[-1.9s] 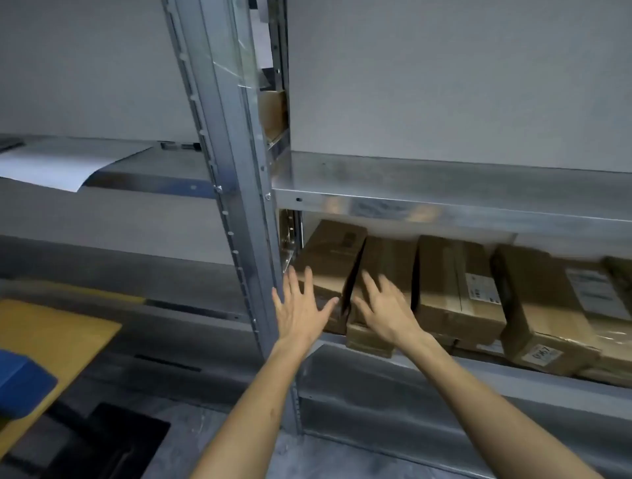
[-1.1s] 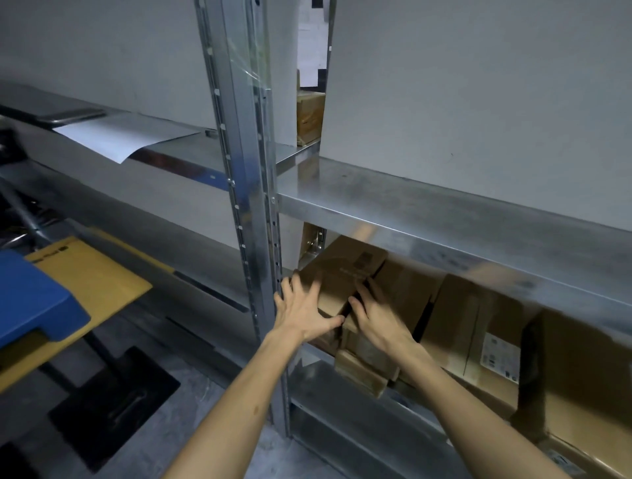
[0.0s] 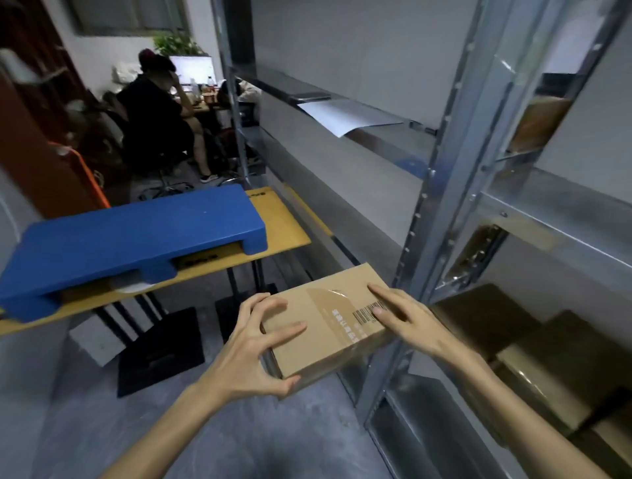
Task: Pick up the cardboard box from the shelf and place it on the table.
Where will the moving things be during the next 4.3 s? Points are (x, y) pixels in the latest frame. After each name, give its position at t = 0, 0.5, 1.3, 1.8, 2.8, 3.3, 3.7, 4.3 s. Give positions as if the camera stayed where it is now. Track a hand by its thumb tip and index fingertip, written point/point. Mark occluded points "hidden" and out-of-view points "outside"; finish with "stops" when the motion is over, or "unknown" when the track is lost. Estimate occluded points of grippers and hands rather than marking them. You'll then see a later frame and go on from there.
cardboard box with printed barcode and brown stripe: (326, 326) (122, 287) (65, 233) (61, 217) (57, 207) (63, 206) (63, 206) (72, 210)
left hand: (293, 376)/(300, 322) (83, 308)/(61, 257) (26, 246)/(13, 224) (27, 218)/(21, 207) (22, 205)/(17, 199) (27, 202)/(23, 197) (29, 198)/(21, 192) (163, 180)/(168, 164)
right hand: (369, 305)/(362, 282) (184, 264)/(178, 252) (105, 226)/(105, 213) (86, 210)/(96, 201) (73, 198)/(84, 190) (80, 197)/(91, 189) (83, 190)/(99, 185) (204, 189)/(226, 176)

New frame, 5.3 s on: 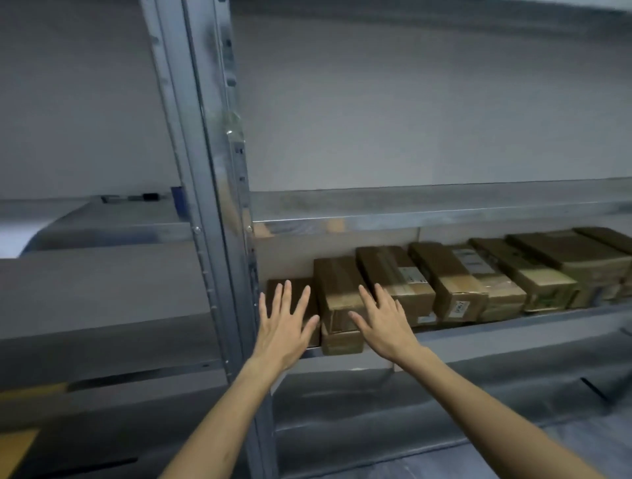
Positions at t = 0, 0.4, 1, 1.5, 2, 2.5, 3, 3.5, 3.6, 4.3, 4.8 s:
taped cardboard box with white side label: (339, 289) (339, 289) (342, 292) (342, 295) (332, 296) (266, 388) outside outside outside outside hidden
left hand: (316, 314)/(306, 284) (337, 297)/(325, 277) (353, 301)/(329, 293) (361, 297)/(335, 294) (348, 305)/(325, 303) (279, 417)/(231, 427) outside unknown
right hand: (352, 310)/(362, 284) (353, 291)/(359, 276) (350, 274)/(345, 262) (341, 268)/(329, 260) (330, 271)/(316, 256) (276, 351)/(252, 331) outside outside outside outside outside

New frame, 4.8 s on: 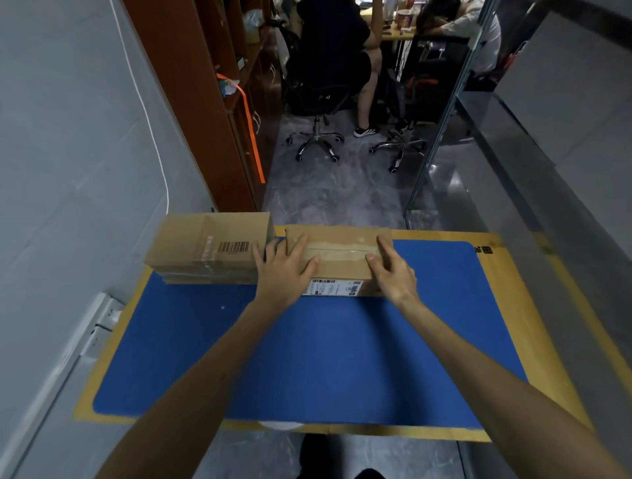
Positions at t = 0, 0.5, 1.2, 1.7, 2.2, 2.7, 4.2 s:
taped cardboard box with white side label: (338, 260) (323, 251) (317, 251) stops
left hand: (314, 258)/(302, 233) (305, 249)/(296, 231) (361, 255)/(356, 226) outside unknown
right hand: (371, 252)/(381, 236) (355, 245)/(364, 231) (410, 260)/(427, 239) outside unknown

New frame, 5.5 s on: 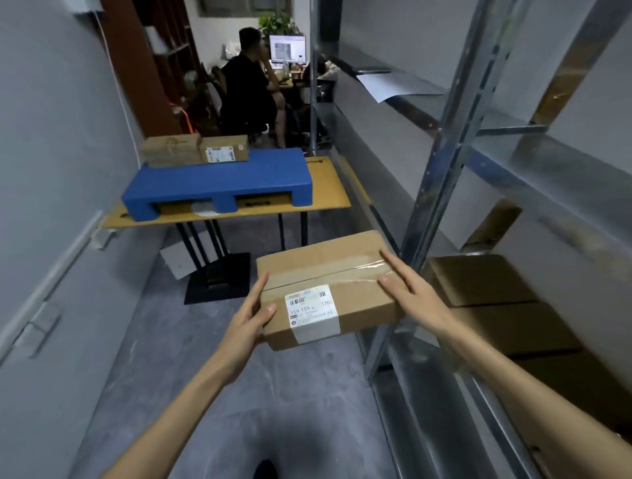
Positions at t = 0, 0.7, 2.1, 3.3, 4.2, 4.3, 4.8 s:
flat cardboard box with label folded over its edge: (329, 286) (241, 202) (278, 142) (274, 142) stops
left hand: (274, 299)/(264, 270) (216, 203)/(203, 184) (262, 139)/(258, 134) (259, 142)/(253, 141) (310, 146)/(313, 135) (323, 150)/(329, 139) (368, 220)/(388, 206)
right hand: (377, 273)/(379, 244) (277, 193)/(284, 181) (294, 135)/(300, 131) (286, 136)/(293, 134) (322, 148)/(339, 143) (333, 155)/(352, 150) (380, 239)/(411, 236)

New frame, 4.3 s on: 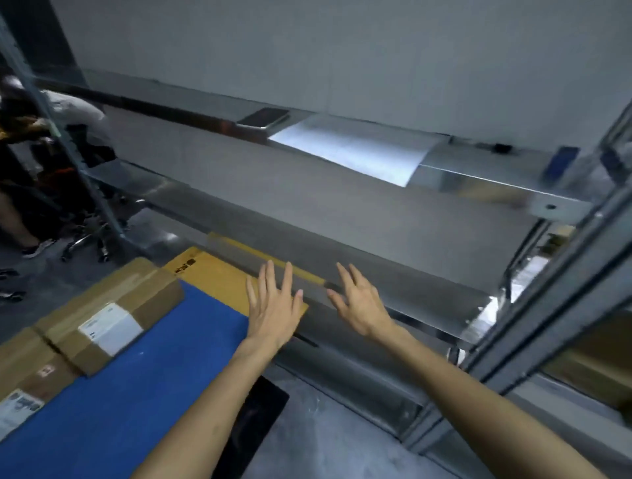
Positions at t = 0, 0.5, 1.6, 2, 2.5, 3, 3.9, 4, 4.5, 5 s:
left hand: (298, 288)/(285, 261) (591, 403)/(575, 353) outside outside outside outside unknown
right hand: (329, 288)/(341, 262) outside outside outside outside outside outside outside outside outside

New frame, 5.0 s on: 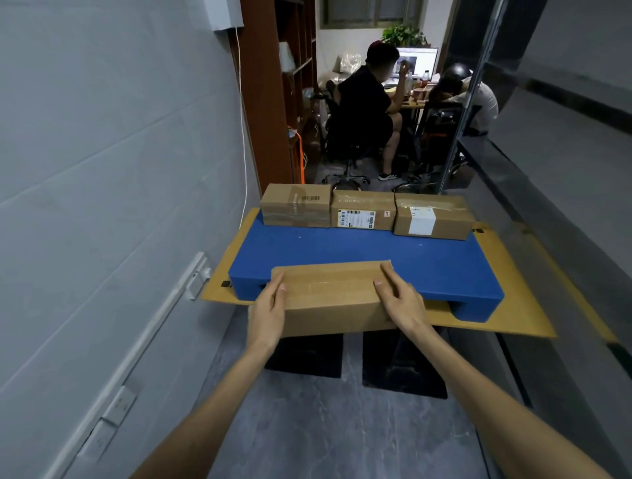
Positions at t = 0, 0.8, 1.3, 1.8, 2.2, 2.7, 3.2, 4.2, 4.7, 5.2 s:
long plain cardboard box with tan tape: (332, 296) (285, 218) (287, 211) (290, 203) (286, 209) (286, 209) hidden hidden hidden hidden
left hand: (282, 285)/(282, 270) (266, 223)/(262, 209) (269, 216)/(267, 207) (288, 210)/(286, 191) (363, 216)/(365, 197) (576, 319)/(582, 283) outside unknown
right hand: (379, 277)/(385, 262) (311, 224)/(328, 213) (310, 218)/(326, 208) (320, 213)/(338, 200) (395, 225)/(419, 211) outside unknown

